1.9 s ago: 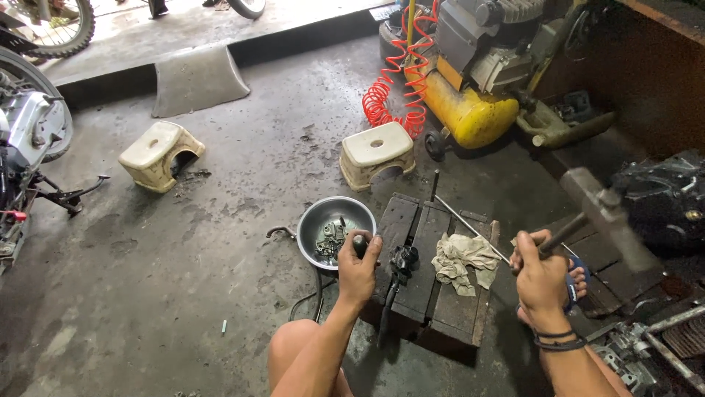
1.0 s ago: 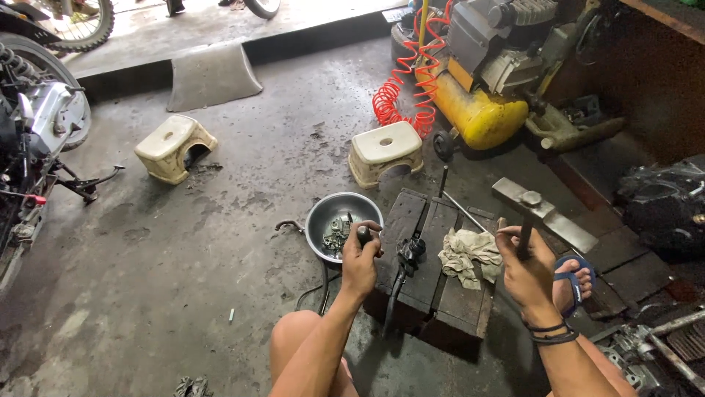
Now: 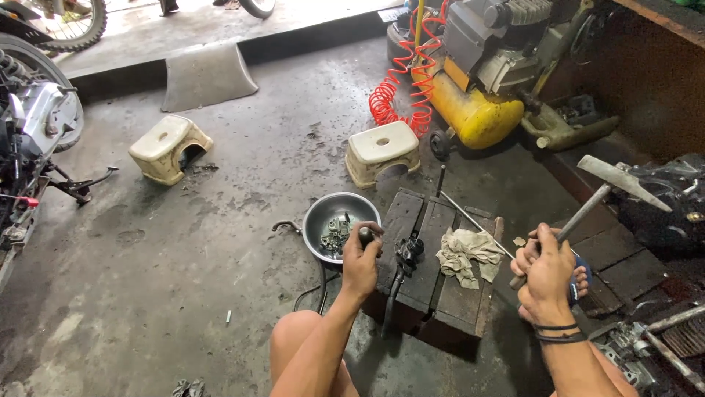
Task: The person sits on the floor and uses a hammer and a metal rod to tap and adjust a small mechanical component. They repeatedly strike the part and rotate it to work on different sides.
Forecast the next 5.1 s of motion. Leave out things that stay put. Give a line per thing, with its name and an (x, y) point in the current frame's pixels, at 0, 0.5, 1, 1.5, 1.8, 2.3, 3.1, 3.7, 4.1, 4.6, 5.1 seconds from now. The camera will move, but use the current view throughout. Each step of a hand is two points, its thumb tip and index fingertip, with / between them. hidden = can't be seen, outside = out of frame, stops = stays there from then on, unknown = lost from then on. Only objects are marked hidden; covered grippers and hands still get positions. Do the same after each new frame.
metal hammer: (584, 212) (588, 209) (586, 207) (577, 200) (554, 198) (488, 211) (458, 226) (452, 228) (477, 226) (473, 228) (465, 228)
green-handled screwdriver: (366, 237) (377, 238) (370, 247) (360, 243) (353, 238) (354, 226) (379, 234) (385, 236) (362, 227) (373, 227) (378, 228)
left hand: (380, 240)/(381, 233) (389, 238)/(389, 223) (384, 253)/(379, 233) (375, 250)/(362, 248) (370, 233)/(367, 234) (376, 218)/(364, 212) (398, 234)/(375, 220) (417, 246)/(406, 238) (380, 232)/(370, 232) (389, 237)/(378, 235) (394, 238)/(383, 235)
right hand: (542, 228)/(534, 234) (541, 229)/(535, 233) (545, 231)/(536, 231) (534, 229)/(532, 231) (517, 227)/(516, 228) (463, 249)/(465, 247) (436, 263)/(433, 261) (441, 262)/(440, 263) (459, 256)/(458, 259) (456, 260)/(457, 263) (451, 265)/(454, 271)

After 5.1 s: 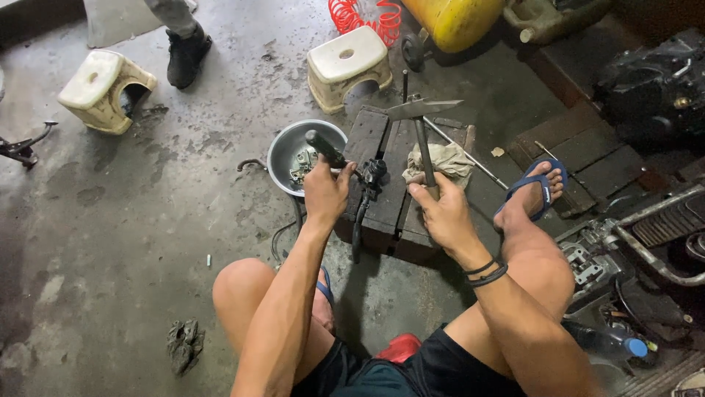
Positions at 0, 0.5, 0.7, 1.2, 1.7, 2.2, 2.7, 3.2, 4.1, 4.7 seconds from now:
metal hammer: (423, 143) (409, 148) (406, 149) (409, 149) (412, 150) (407, 151) (404, 154) stops
right hand: (409, 186)/(414, 192) (402, 193)/(402, 186) (398, 194)/(398, 186) (401, 193)/(403, 186) (406, 191)/(408, 182) (405, 193)/(406, 183) stops

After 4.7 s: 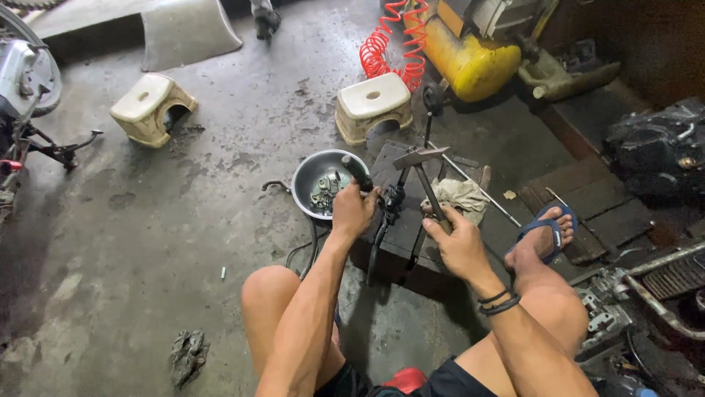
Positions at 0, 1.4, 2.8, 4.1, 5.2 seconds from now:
metal hammer: (425, 183) (424, 188) (405, 173) (409, 165) (383, 133)
right hand: (423, 218)/(424, 210) (424, 222)/(423, 214) (437, 193)/(438, 183) (438, 180)/(440, 171) (420, 160)/(417, 140)

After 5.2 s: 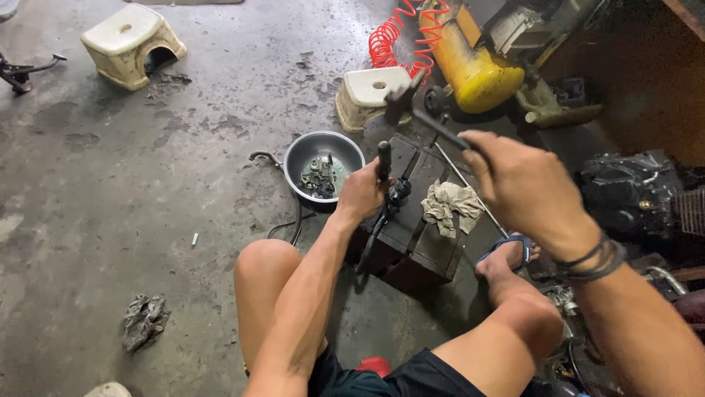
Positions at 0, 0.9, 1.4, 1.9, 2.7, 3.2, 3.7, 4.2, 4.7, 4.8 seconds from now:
metal hammer: (432, 124) (472, 99) (439, 133) (438, 136) (425, 146) (426, 170) (478, 130) (454, 136) (431, 145) (434, 145)
left hand: (394, 177)/(387, 171) (391, 176)/(382, 174) (390, 176)/(385, 164) (394, 176)/(388, 166) (391, 174)/(389, 167) (380, 186)/(383, 160) (392, 173)/(385, 166) stops
right hand: (466, 158)/(463, 137) (512, 146)/(507, 126) (474, 166)/(473, 147) (476, 169)/(474, 152) (463, 174)/(462, 158) (459, 196)/(462, 186) (508, 168)/(505, 151) (488, 171)/(487, 154) (469, 178)/(469, 161) (470, 176)/(471, 160)

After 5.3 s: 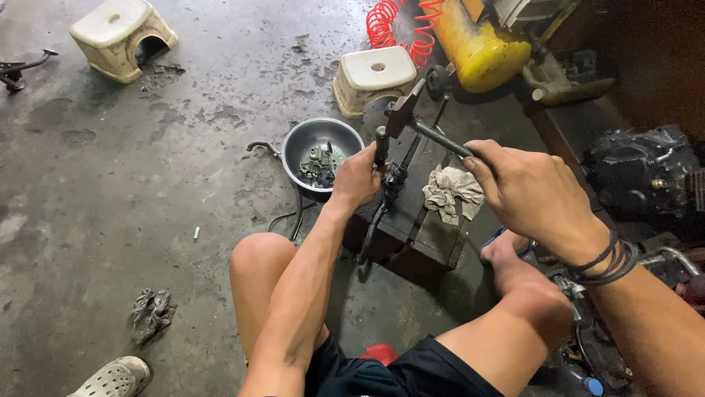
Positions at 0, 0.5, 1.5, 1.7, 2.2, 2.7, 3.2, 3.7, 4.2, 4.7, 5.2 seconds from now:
metal hammer: (430, 133) (422, 130) (483, 112) (456, 163) (440, 167) (452, 176) stops
green-handled screwdriver: (381, 152) (382, 153) (373, 142) (356, 119) (314, 104) (309, 98) (342, 108) (354, 121) (364, 129) stops
left hand: (378, 164)/(383, 154) (383, 160)/(386, 148) (384, 156)/(376, 152) (383, 127)/(376, 125) (348, 111)/(338, 110) (345, 113)/(336, 110) (369, 128)/(362, 122) (377, 137)/(371, 132) (375, 148)/(369, 145) (385, 150)/(376, 149) (379, 147)/(367, 147)
right hand: (471, 165)/(470, 148) (460, 161)/(462, 144) (501, 149)/(503, 140) (477, 178)/(479, 170) (437, 167)/(446, 157) (399, 179)/(402, 166) (400, 178)/(402, 166) (401, 175)/(403, 163) stops

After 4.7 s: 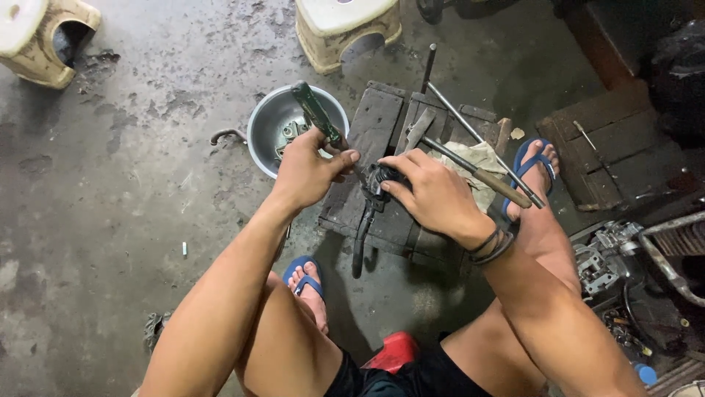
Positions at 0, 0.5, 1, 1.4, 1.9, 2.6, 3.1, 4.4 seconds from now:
green-handled screwdriver: (326, 128) (325, 127) (328, 127) (318, 126) (327, 128) (334, 138) (331, 138) (341, 134)
left hand: (355, 154)/(343, 154) (347, 151)/(332, 152) (348, 152)/(332, 152) (344, 146)/(330, 144) (350, 156)/(336, 152) (357, 166)/(348, 157) (355, 165)/(346, 158) (357, 166)/(341, 161)

